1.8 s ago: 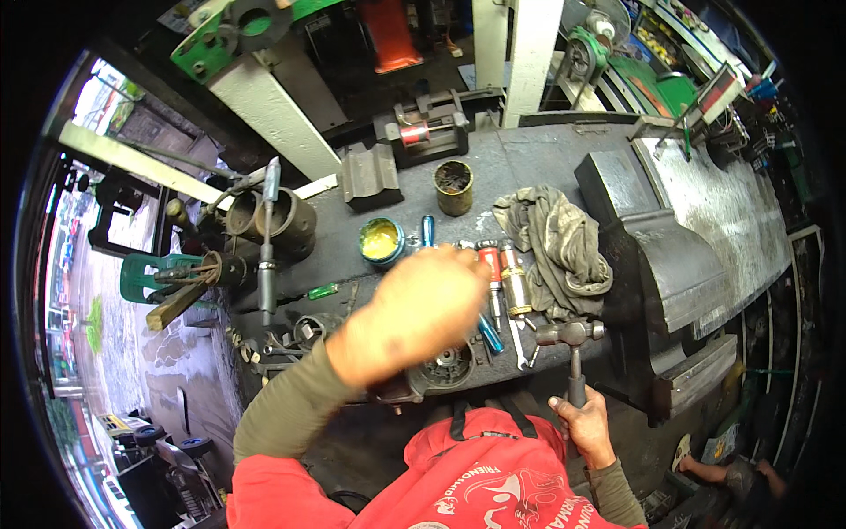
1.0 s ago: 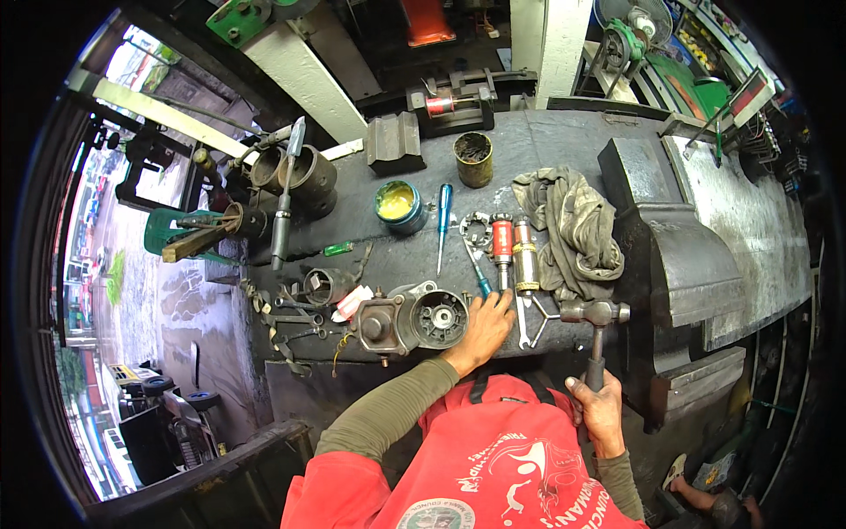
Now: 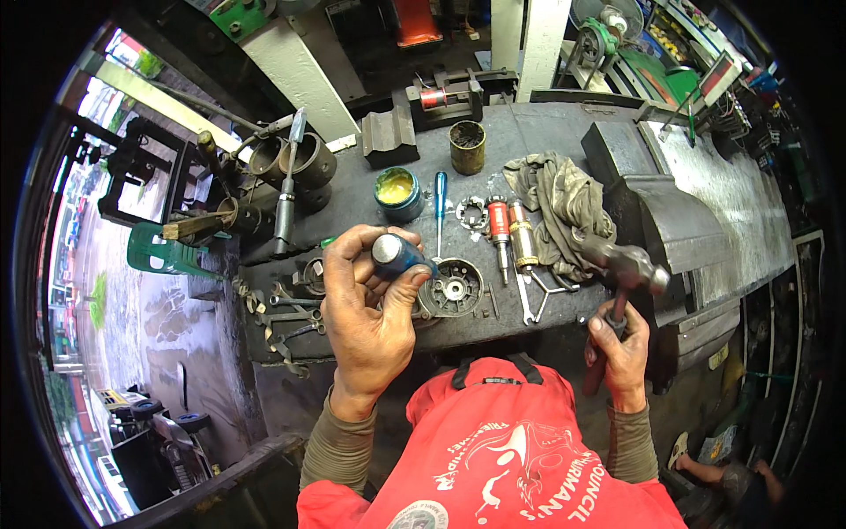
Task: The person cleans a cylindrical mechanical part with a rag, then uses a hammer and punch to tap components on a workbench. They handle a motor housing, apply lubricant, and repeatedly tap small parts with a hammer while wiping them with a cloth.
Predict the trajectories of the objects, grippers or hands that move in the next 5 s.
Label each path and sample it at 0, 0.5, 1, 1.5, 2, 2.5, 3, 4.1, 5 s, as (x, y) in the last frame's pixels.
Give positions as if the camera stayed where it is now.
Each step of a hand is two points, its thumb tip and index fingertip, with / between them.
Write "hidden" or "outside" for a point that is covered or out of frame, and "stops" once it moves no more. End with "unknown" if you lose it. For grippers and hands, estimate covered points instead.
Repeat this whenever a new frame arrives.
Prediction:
ball-peen hammer: (621, 284) (625, 296) (629, 280) (580, 228) (526, 219) (436, 196) (428, 205) (413, 239) (413, 229)
blue screwdriver with metal striking cap: (397, 257) (401, 259) (410, 263) (413, 253) (418, 255) (419, 258) (419, 259) (419, 289) (429, 284)
left hand: (425, 267)/(381, 226) (426, 270)/(389, 235) (436, 280)/(416, 251) (435, 275)/(413, 247) (432, 274)/(416, 245) (436, 280)/(409, 239) (436, 280)/(412, 238) (446, 287)/(418, 263) (451, 283)/(428, 262)
right hand: (592, 320)/(597, 320) (594, 330)/(599, 332) (602, 318)/(602, 307) (567, 272)/(557, 224) (502, 291)/(527, 181) (442, 254)/(419, 131) (435, 261)/(412, 154) (418, 291)/(384, 193) (423, 272)/(386, 179)

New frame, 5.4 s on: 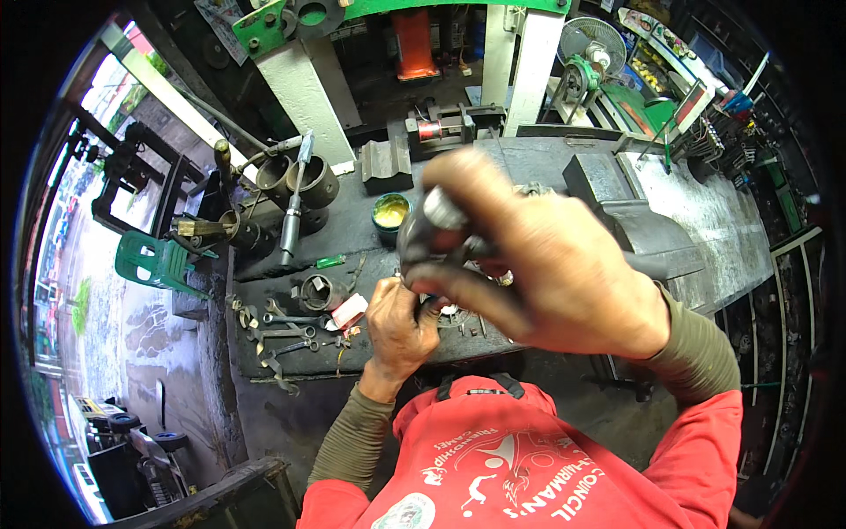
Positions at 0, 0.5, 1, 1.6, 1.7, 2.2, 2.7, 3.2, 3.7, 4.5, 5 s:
ball-peen hammer: (443, 231) (533, 203) (495, 219) (437, 253) (438, 252) (480, 208) (551, 218) (548, 231) (550, 238) (531, 230) (515, 237)
blue screwdriver with metal striking cap: (424, 296) (421, 294) (421, 293) (418, 291) (418, 291) (415, 289) (431, 292) (439, 290) stops
left hand: (445, 295)/(431, 282) (446, 304)/(428, 282) (446, 304)/(418, 281) (446, 307)/(427, 292) (447, 308)/(426, 290) (437, 298)/(417, 281) (448, 304)/(440, 272) (450, 307)/(449, 275) (455, 316)/(452, 281) (448, 316)/(449, 268) (443, 319)/(443, 267)
right hand: (448, 281)/(434, 195) (516, 241)/(534, 151) (484, 267)/(478, 162) (449, 295)/(433, 224) (446, 286)/(427, 214) (468, 249)/(478, 162) (545, 242)/(565, 170) (539, 260)/(561, 186) (531, 279)/(558, 180) (505, 285)/(540, 167) (501, 303)/(525, 187)

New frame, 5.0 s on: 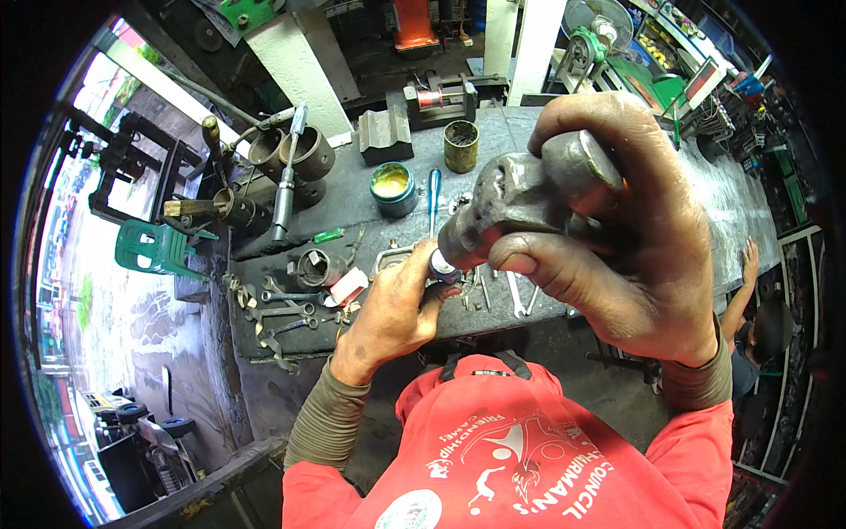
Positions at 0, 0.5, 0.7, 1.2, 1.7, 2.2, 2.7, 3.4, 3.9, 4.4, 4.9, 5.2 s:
ball-peen hammer: (526, 196) (465, 231) (550, 99) (564, 176) (585, 172) (545, 160) (558, 92) (562, 157) (541, 147) (490, 156) (530, 64) (477, 195)
blue screwdriver with metal striking cap: (443, 267) (454, 268) (458, 268) (435, 247) (455, 240) (456, 242) (464, 244) (442, 233) (447, 234) (450, 244) (455, 242) (448, 237)
left hand: (445, 293)/(444, 237) (447, 298)/(455, 266) (448, 296)/(452, 262) (446, 272)/(451, 238) (461, 267)/(456, 230) (462, 272)/(459, 225) (461, 272)/(461, 236) (459, 259)/(450, 226) (465, 262)/(449, 220) (464, 264)/(451, 221) (465, 269)/(452, 231) (466, 269)/(455, 226)
right hand: (510, 274)/(537, 137) (476, 280)/(454, 191) (528, 171)/(560, 36) (548, 222)/(577, 104) (570, 213)/(597, 112) (525, 220)/(549, 100) (537, 154)/(590, 16) (547, 191)/(568, 106) (527, 196)/(553, 86) (478, 211)/(481, 106) (526, 161)/(541, 52) (488, 243)/(475, 141)

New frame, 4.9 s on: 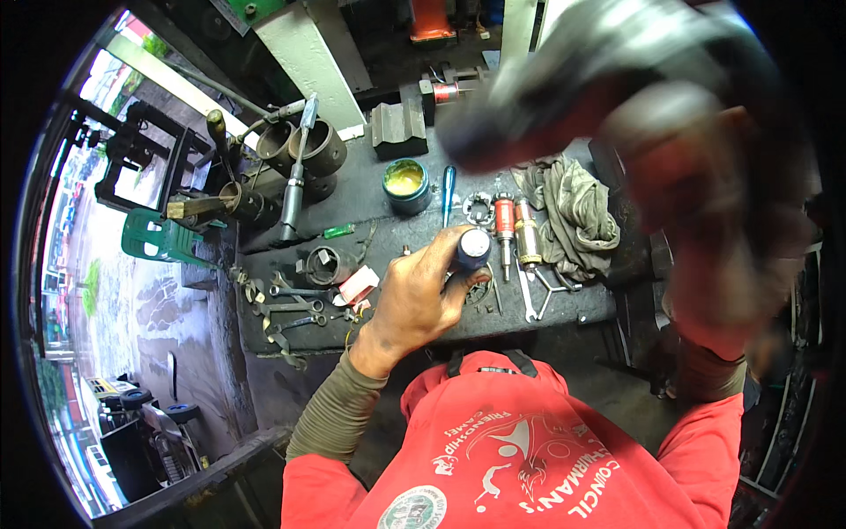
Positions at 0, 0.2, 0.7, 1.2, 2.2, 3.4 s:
ball-peen hammer: (582, 79) (506, 217) (579, 171) (523, 147) (451, 25) (569, 160)
blue screwdriver with metal striking cap: (472, 249) (465, 243) (450, 231) (453, 235) (454, 233) (430, 247)
left hand: (482, 276)/(470, 237) (482, 276)/(473, 232) (475, 257)/(451, 221) (474, 255)/(452, 217) (478, 260)/(456, 222) (459, 260)/(434, 240)
right hand: (568, 193)/(592, 65) (514, 268)/(509, 158) (558, 224)/(589, 103) (504, 213)/(525, 81) (521, 112)/(499, 25) (533, 218)/(556, 96)

